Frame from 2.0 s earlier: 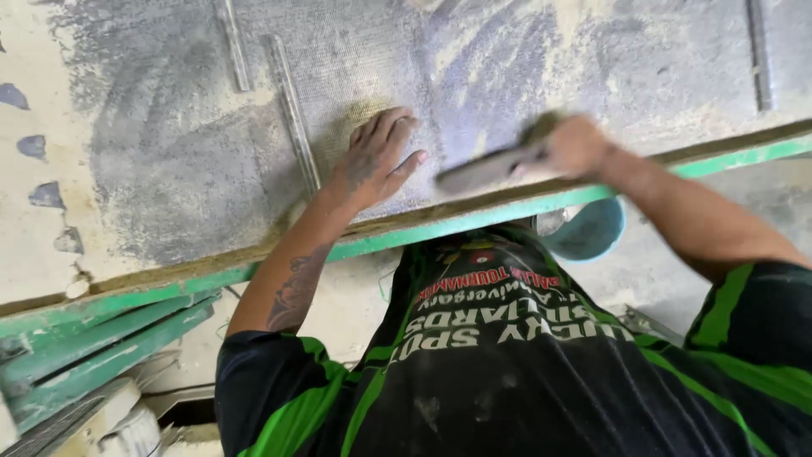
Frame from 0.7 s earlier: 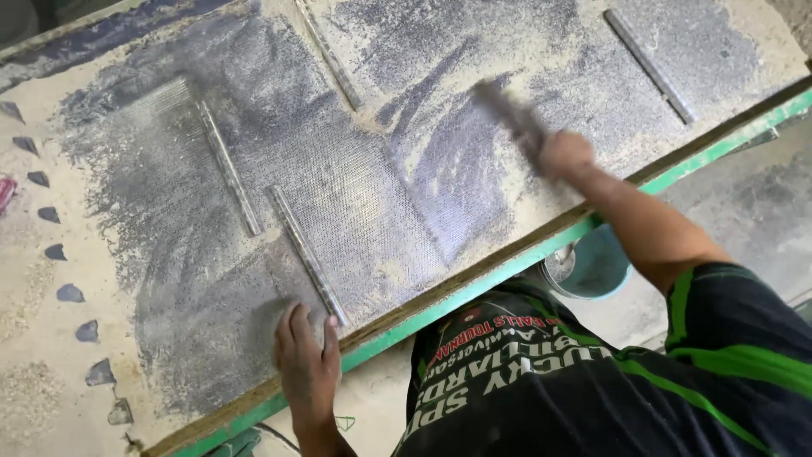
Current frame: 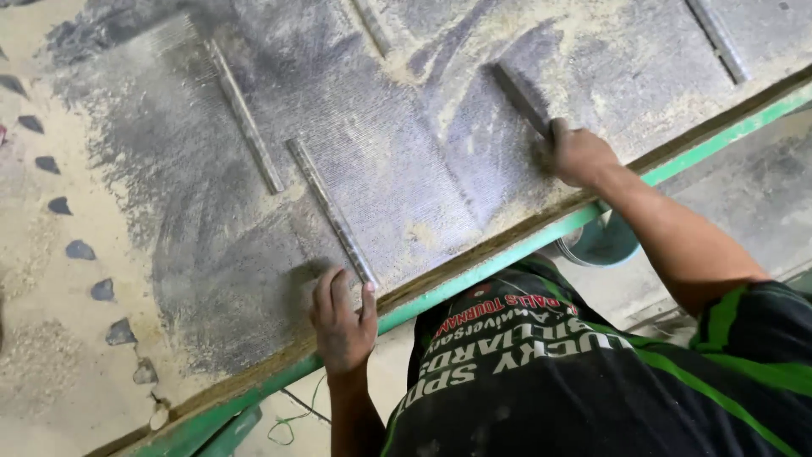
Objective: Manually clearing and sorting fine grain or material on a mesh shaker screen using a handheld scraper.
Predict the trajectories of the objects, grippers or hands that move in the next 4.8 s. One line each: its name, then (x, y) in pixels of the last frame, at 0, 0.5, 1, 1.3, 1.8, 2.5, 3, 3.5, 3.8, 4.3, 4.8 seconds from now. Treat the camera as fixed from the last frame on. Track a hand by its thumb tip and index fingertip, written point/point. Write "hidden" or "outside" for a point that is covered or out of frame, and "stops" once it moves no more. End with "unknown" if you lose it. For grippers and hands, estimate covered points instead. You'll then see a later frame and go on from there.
flat dark scraper blade: (529, 107) (536, 109) (518, 90) (488, 101) (455, 109) (471, 226) (478, 180) (478, 154) (535, 69) (563, 63) (534, 112)
left hand: (369, 287)/(349, 271) (372, 291)/(352, 277) (376, 293)/(352, 279) (381, 293)/(357, 280) (381, 288)/(359, 275) (469, 245)/(450, 193) (451, 166)/(414, 124) (398, 147)/(358, 135) (405, 150)/(365, 137) (414, 154)/(370, 137) (530, 108)/(516, 63)
right hand: (541, 142)/(560, 131) (548, 142)/(564, 140) (533, 126)/(551, 126) (488, 139)/(504, 132) (463, 150)/(485, 140) (483, 230)/(497, 215) (505, 196)/(520, 188) (506, 169)/(513, 159) (549, 96)/(568, 93) (547, 65)/(572, 82) (545, 134)/(563, 120)

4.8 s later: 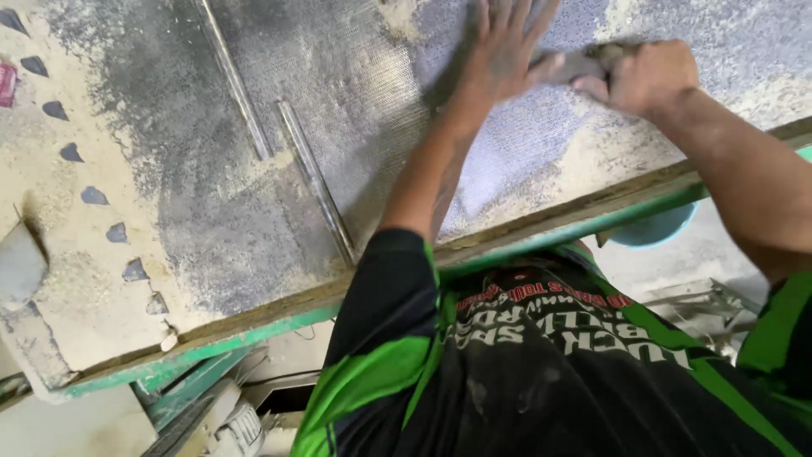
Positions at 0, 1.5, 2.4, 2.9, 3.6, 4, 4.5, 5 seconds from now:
flat dark scraper blade: (568, 67) hidden (594, 180) (519, 183) (627, 128) (522, 156) (723, 74) (450, 167)

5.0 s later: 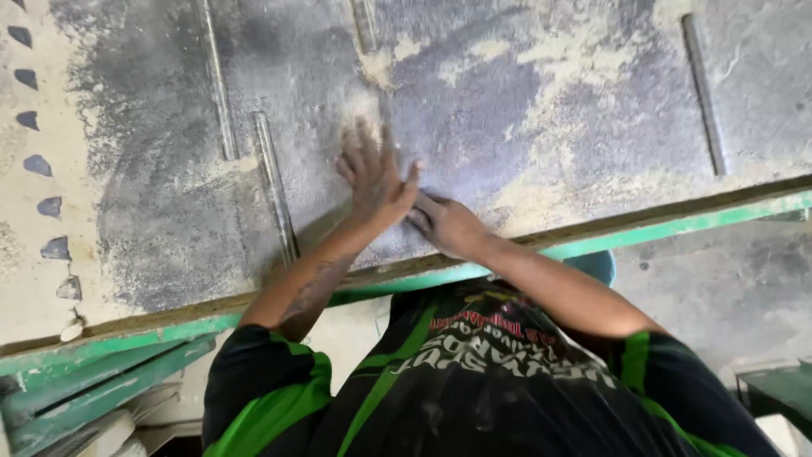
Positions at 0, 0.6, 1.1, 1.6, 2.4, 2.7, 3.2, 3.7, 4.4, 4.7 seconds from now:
flat dark scraper blade: (419, 203) (634, 171) (549, 54) (575, 25) (420, 132) (517, 35) (394, 72) (360, 64) (405, 71) (366, 63)
left hand: (427, 162)/(394, 125) (667, 151)/(679, 121) (389, 153)/(359, 120) (394, 165)/(355, 129) (391, 159)/(357, 132) (387, 159)/(354, 135) (388, 158)/(358, 143) (382, 153)/(353, 138) stops
right hand: (416, 214)/(415, 194) (608, 168)/(618, 170) (544, 98)/(560, 115) (551, 85)/(589, 87) (454, 136)/(452, 110) (538, 58)/(553, 14) (424, 90)/(417, 60) (392, 84)/(382, 51) (439, 91)/(433, 60) (419, 89)/(411, 59)

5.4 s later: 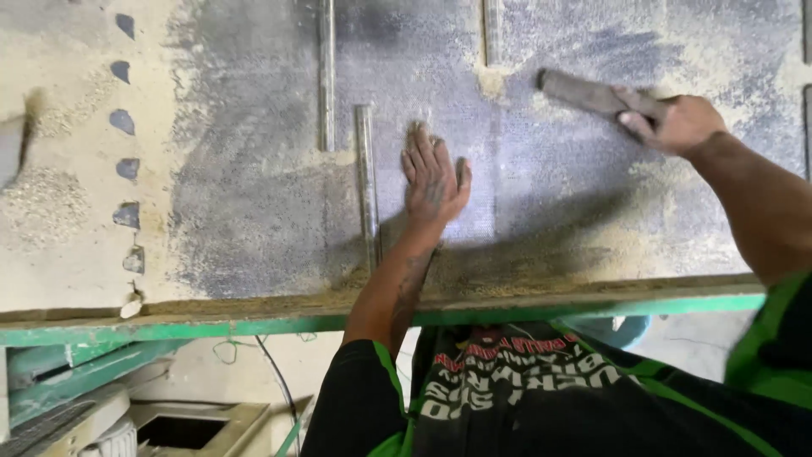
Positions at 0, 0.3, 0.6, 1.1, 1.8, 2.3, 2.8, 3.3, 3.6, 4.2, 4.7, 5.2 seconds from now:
flat dark scraper blade: (596, 96) (490, 88) (514, 126) (508, 94) (553, 156) (569, 194) (551, 159) (634, 92) (463, 242) (524, 199) (546, 248) (521, 137)
left hand: (465, 161)/(437, 143) (462, 153)/(434, 131) (509, 79)/(470, 61) (502, 60)/(486, 14) (549, 85)/(515, 48) (579, 165)/(570, 116) unknown
right hand: (609, 129)/(610, 91) (512, 113)/(510, 79) (524, 153)/(529, 117) (510, 109)/(513, 78) (547, 168)/(545, 136) (568, 199)/(572, 160) (573, 182)/(573, 164) (628, 127)/(644, 141) (511, 232)/(492, 229) (525, 221)/(508, 191) (561, 260)/(546, 232) (530, 167)/(527, 136)

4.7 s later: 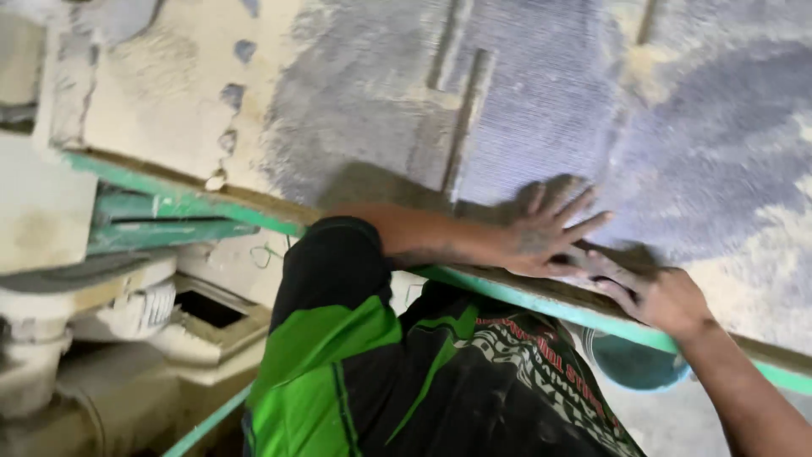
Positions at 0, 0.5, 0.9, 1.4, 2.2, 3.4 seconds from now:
flat dark scraper blade: (594, 264) (613, 142) (567, 217) (575, 257) (559, 264) (643, 125)
left hand: (587, 265)/(609, 206) (625, 130)/(653, 73) (563, 215)/(577, 157) (561, 239)/(576, 186) (552, 242)/(569, 185) (647, 112)/(672, 68)
right hand: (603, 280)/(598, 249) (609, 177)/(618, 144) (569, 242)/(565, 204) (582, 273)/(577, 234) (569, 274)/(569, 235) (618, 137)/(642, 121)

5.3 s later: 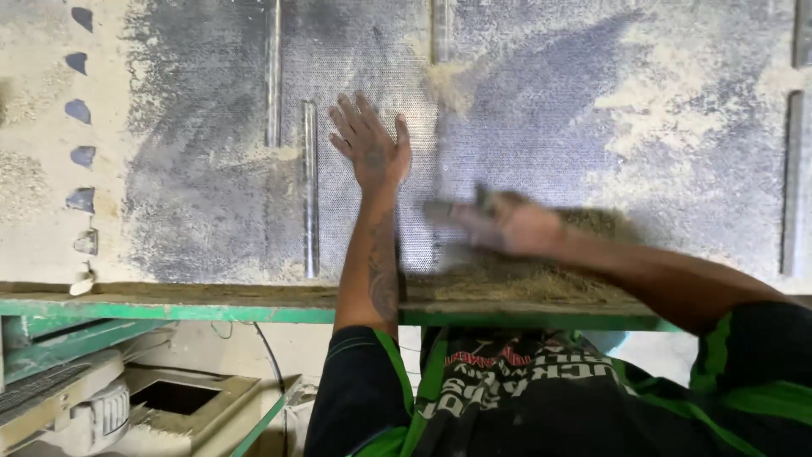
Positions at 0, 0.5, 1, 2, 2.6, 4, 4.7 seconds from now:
flat dark scraper blade: (467, 217) (538, 49) outside (545, 199) (531, 182) (475, 233) (489, 214)
left hand: (398, 112)/(353, 92) (399, 113)/(356, 93) (401, 114)/(357, 92) (398, 79)/(353, 53) (501, 131)/(494, 93) (446, 241)/(448, 214) (462, 230)/(465, 200)
right hand: (493, 163)/(461, 163) (560, 53)/(565, 41) (583, 33)/(605, 23) (560, 219)/(551, 182) (529, 198)/(525, 167) (644, 215)/(637, 216) (650, 236)/(647, 240)

